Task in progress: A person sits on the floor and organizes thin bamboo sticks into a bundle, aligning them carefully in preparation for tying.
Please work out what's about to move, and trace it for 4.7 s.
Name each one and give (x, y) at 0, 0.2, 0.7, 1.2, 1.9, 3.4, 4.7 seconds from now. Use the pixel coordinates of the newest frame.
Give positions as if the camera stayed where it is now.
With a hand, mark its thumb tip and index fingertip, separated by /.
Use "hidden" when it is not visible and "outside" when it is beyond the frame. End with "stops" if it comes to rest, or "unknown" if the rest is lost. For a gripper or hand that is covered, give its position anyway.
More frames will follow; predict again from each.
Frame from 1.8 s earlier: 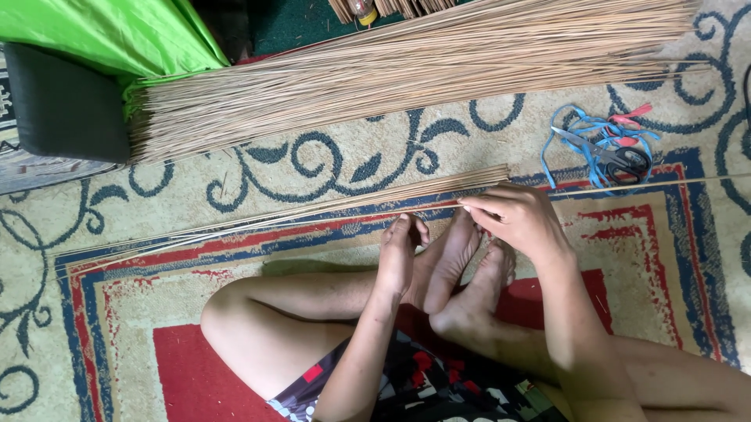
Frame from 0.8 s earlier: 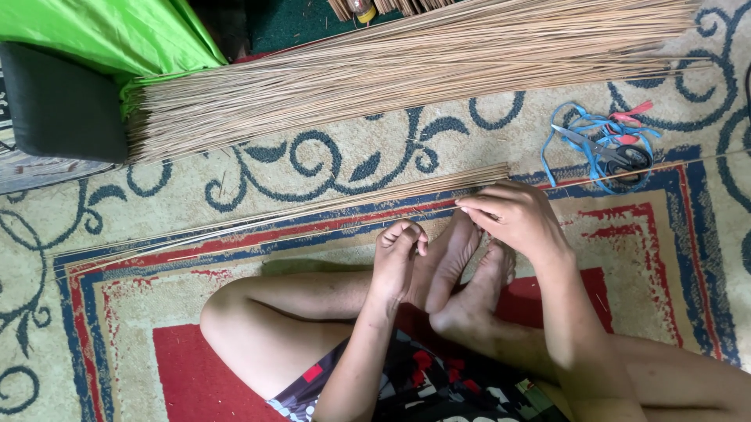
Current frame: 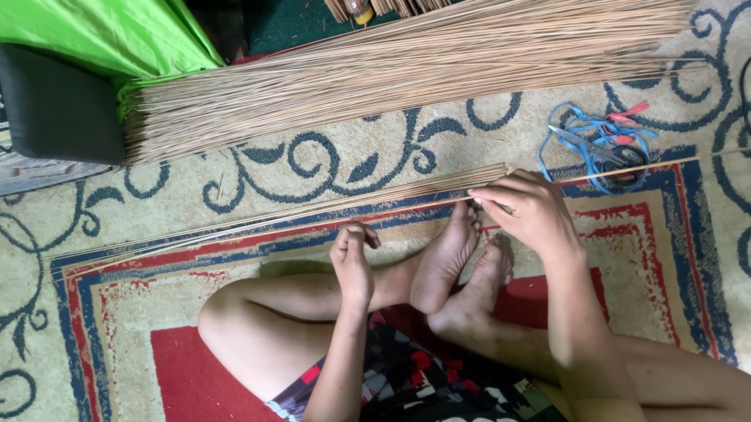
single long thin bamboo stick: (522, 189) (522, 187) (521, 187) (522, 188) (521, 189) (450, 206) (428, 209)
left hand: (358, 230)/(375, 238) (343, 229)/(348, 223) (325, 226)/(322, 226) (361, 230)/(361, 229) (359, 229)/(361, 230) (391, 218)/(384, 220) (335, 234)/(331, 234)
right hand: (483, 196)/(474, 196) (486, 194)/(477, 194) (494, 193)/(488, 191) (472, 205)/(475, 196) (472, 198)/(471, 203) (472, 189)/(475, 189) (559, 159)/(554, 162)

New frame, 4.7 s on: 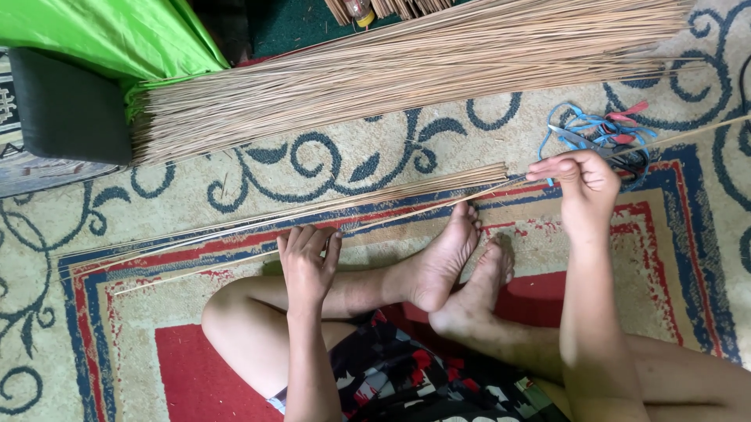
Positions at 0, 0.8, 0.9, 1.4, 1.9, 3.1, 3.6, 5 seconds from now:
single long thin bamboo stick: (429, 209) (423, 204) (409, 207) (374, 220) (388, 208) (376, 222) (367, 222) (329, 228)
left hand: (337, 234)/(334, 235) (326, 235)/(322, 235) (326, 232)/(322, 235) (326, 235)/(323, 239) (321, 227)/(322, 231) (391, 216)/(390, 220) (361, 218)/(363, 221) (365, 220)/(366, 222)
right hand: (559, 157)/(554, 161) (560, 156)/(568, 151) (531, 160)/(536, 159) (464, 148)/(454, 130) (480, 186)/(484, 186) (447, 207)/(451, 204) (467, 198)/(467, 194) (469, 199)/(470, 195)

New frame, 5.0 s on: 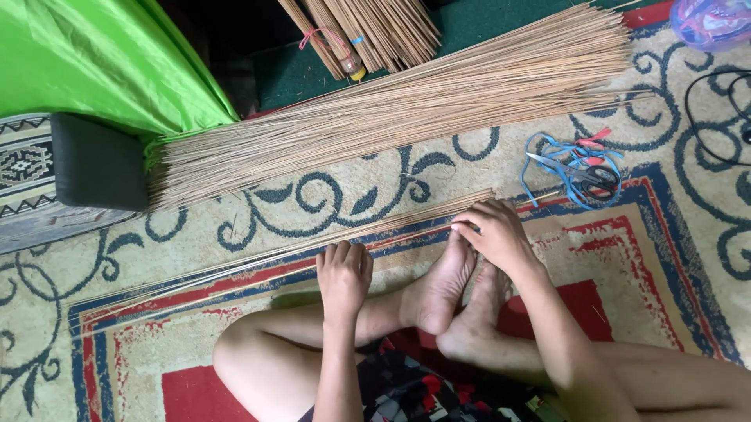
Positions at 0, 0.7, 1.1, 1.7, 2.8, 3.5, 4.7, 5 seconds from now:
single long thin bamboo stick: (329, 260) (281, 267) (288, 264) (294, 270) (303, 264) (302, 268) (290, 273) (291, 275)
left hand: (362, 250)/(363, 253) (341, 253)/(339, 253) (345, 254)/(343, 255) (356, 252)/(354, 255) (362, 250)/(357, 252) (352, 249)/(346, 252) (355, 251)/(351, 251) (359, 251)/(356, 250)
right hand: (456, 226)/(456, 223) (467, 215)/(470, 211) (459, 225)/(459, 220) (448, 224)/(452, 223) (437, 233)/(436, 230) (472, 226)/(470, 216) (466, 224)/(469, 214) (461, 227)/(463, 217)

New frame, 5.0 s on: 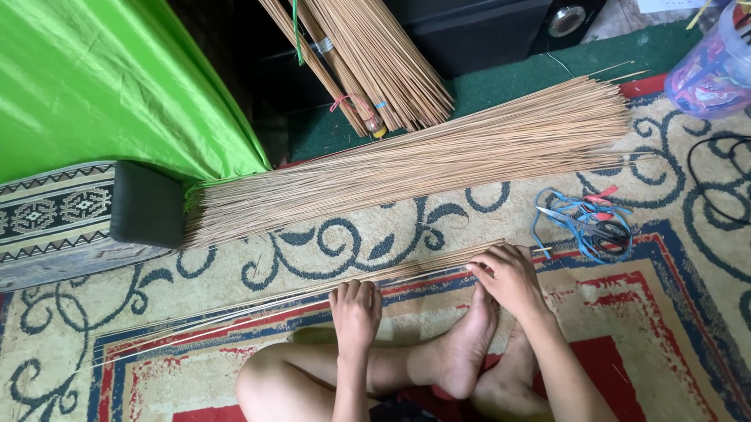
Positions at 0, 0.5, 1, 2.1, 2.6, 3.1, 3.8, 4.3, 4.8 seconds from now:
single long thin bamboo stick: (310, 308) (303, 304) (299, 306) (288, 298) (299, 303) (291, 307) (301, 311) (292, 304) (292, 311)
left hand: (375, 288)/(372, 288) (380, 289)/(379, 286) (383, 287)/(381, 290) (360, 283)/(359, 285) (364, 285)/(364, 286) (369, 286)/(368, 286) (382, 288)/(381, 290) stops
right hand: (470, 269)/(472, 260) (463, 271)/(466, 262) (460, 268)/(461, 264) (469, 260)/(471, 257) (467, 259)/(467, 258) (469, 259)/(468, 258) (464, 266)/(462, 263) (450, 265)/(449, 262) (445, 269)/(444, 268)

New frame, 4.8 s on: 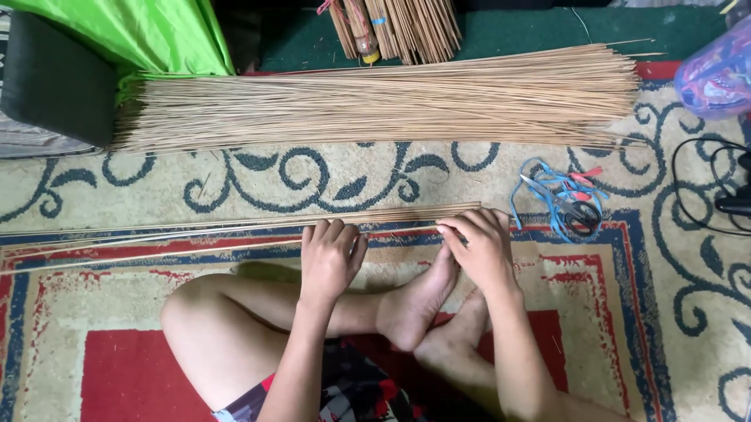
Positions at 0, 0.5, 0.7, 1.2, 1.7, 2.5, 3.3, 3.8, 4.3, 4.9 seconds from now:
single long thin bamboo stick: (252, 245) (260, 246) (259, 241) (264, 243) (247, 246) (259, 250) (258, 243) (262, 238) (267, 242) (264, 245)
left hand: (363, 235)/(355, 237) (350, 233)/(347, 237) (350, 232)/(346, 233) (354, 234)/(349, 234) (362, 233)/(355, 235) (352, 237)/(344, 240) (363, 235)/(356, 236) (347, 228)/(339, 231) stops
right hand: (440, 226)/(439, 224) (459, 223)/(461, 222) (460, 224)/(461, 221) (458, 224)/(458, 221) (457, 225)/(456, 222) (467, 226)/(464, 224) (454, 225)/(453, 222) (463, 216)/(464, 215) (474, 214)/(473, 212) (458, 223)/(453, 218)

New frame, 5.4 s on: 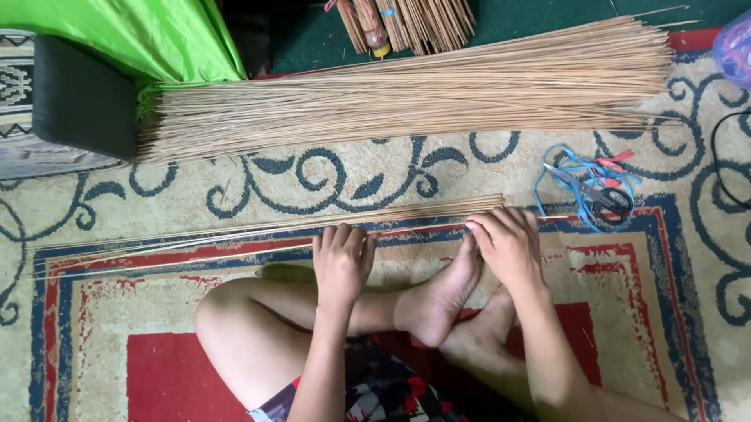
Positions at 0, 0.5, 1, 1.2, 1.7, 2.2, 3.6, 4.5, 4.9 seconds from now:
single long thin bamboo stick: (293, 247) (305, 259) (315, 247) (338, 246) (295, 247) (298, 248) (289, 242) (288, 257) (302, 255)
left hand: (372, 235)/(363, 238) (372, 244)/(367, 247) (373, 242)/(364, 246) (348, 244)/(339, 249) (353, 239)/(345, 241) (361, 240)/(347, 242) (378, 238)/(370, 240) (368, 248)/(365, 249) (356, 243)/(351, 247)
right hand: (469, 221)/(468, 219) (473, 228)/(472, 226) (458, 235)/(455, 230) (480, 229)/(479, 228) (483, 226)/(485, 221) (471, 229)/(472, 228) (457, 234)/(456, 233) (473, 237)/(470, 235) (485, 235)/(480, 232)

